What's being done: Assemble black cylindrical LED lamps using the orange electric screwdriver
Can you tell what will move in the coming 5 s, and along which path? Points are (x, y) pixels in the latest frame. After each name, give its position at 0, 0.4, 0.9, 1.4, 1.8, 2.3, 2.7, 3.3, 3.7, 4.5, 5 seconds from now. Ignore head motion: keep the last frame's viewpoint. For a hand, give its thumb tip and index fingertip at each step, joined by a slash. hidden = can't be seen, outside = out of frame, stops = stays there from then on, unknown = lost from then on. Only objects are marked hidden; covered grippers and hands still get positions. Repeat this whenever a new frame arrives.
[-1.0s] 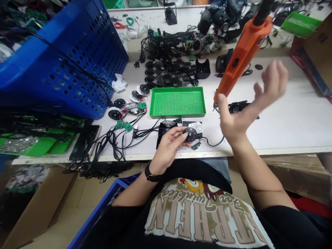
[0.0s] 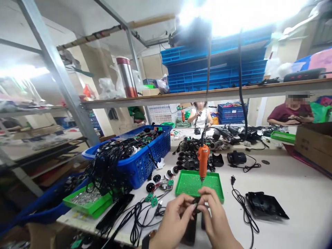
clear plastic strip of black discs: (188, 165) (188, 165) (188, 165) (188, 165) (188, 165) (195, 166) stops
left hand: (198, 201)/(196, 204) (180, 140)/(181, 141) (172, 92)/(175, 94) (179, 166)/(180, 166) (180, 164)/(176, 164) (193, 160)/(192, 159) (194, 162)/(194, 162) (196, 161)/(195, 161) (188, 158)/(189, 156) (206, 208)/(203, 195) (200, 200)/(204, 201)
right hand: (204, 203)/(199, 206) (222, 188)/(219, 192) (229, 200)/(225, 205) (232, 225)/(231, 232) (224, 225)/(225, 231) (200, 187)/(198, 184) (197, 163)/(196, 163) (196, 159)/(198, 158) (199, 162)/(201, 169) (212, 203)/(209, 199) (206, 211)/(202, 207)

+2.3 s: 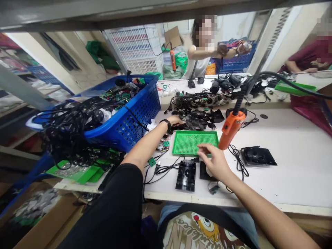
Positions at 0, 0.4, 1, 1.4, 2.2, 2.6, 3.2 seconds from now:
left hand: (187, 119)/(186, 118) (189, 122)/(189, 122) (190, 121)/(190, 120) (182, 119)/(182, 117) (205, 171)/(202, 158) (199, 162)/(202, 162) (190, 162)/(194, 163)
right hand: (198, 151)/(196, 147) (192, 123)/(191, 124) (191, 120)/(194, 118) (196, 124)/(198, 131) (211, 165)/(208, 162) (204, 170)/(200, 167) (212, 174)/(208, 170)

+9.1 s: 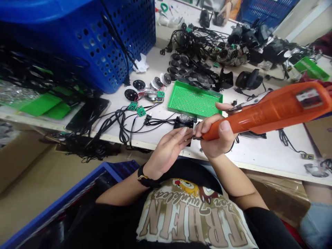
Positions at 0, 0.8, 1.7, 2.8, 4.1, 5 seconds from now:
orange electric screwdriver: (270, 113) (263, 117) (286, 112) (286, 115) (298, 116) (284, 112)
black patterned disc: (189, 136) (189, 139) (197, 147) (201, 146) (208, 130) (213, 131)
left hand: (187, 130)/(189, 130) (189, 130)/(193, 131) (203, 155)/(203, 138) (207, 154)/(208, 136) (216, 136)/(216, 121) (215, 137)/(217, 126)
right hand: (222, 120)/(216, 123) (221, 121)/(217, 125) (244, 114)/(241, 103) (253, 115)/(248, 105) (294, 108)/(288, 98) (261, 106)/(261, 99)

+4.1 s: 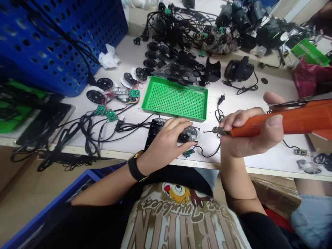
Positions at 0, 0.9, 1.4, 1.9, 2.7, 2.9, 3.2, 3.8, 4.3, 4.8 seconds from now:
orange electric screwdriver: (285, 120) (258, 114) (248, 115) (250, 110) (255, 100) (255, 100) (254, 100) (251, 71) (245, 72) (247, 84)
black patterned disc: (186, 136) (195, 134) stops
right hand: (276, 116)/(270, 100) (234, 113)/(237, 102) (223, 117)/(224, 116) (214, 112)/(215, 103) (209, 110)/(213, 102) (208, 107)/(210, 102) (206, 111)/(209, 106) (195, 106)/(202, 94) (264, 86)/(220, 74) (192, 119)/(200, 95)

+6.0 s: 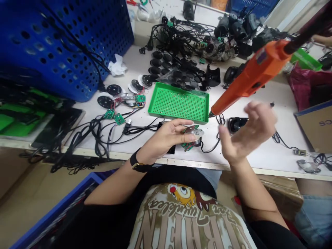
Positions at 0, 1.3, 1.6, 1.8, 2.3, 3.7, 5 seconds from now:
black patterned disc: (191, 127) hidden hidden (193, 134) hidden hidden hidden
LED motor module with circuit board and cord: (192, 134) hidden hidden (193, 145) (176, 139) (169, 139) (169, 137)
black lamp housing half with clear lens: (165, 135) (165, 138) (163, 137) (163, 138) (175, 141) (170, 142) (171, 141)
left hand: (198, 138)/(194, 123) (162, 138)/(155, 132) (161, 136)/(159, 128) (161, 136)/(161, 131) (163, 129)/(168, 118) (157, 124)/(174, 130) (162, 126)/(170, 119)

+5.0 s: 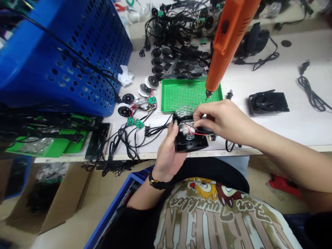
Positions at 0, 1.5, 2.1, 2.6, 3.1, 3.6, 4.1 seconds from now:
LED motor module with circuit board and cord: (188, 130) (196, 133) (195, 135) (177, 122) (180, 126) stops
black lamp housing half with clear lens: (190, 133) (193, 130) (193, 131) (177, 120) (180, 124) stops
left hand: (178, 121)/(184, 112) (190, 130)/(182, 111) (193, 133)/(184, 116) (163, 110)/(173, 105) (163, 115)/(172, 104) (164, 115)/(174, 105) (160, 117)/(168, 105)
right hand: (195, 123)/(199, 125) (200, 142)/(189, 114) (196, 133)/(188, 116) (200, 154)/(200, 126) (201, 138)/(186, 138) (193, 135)/(181, 136) (187, 134)/(180, 134)

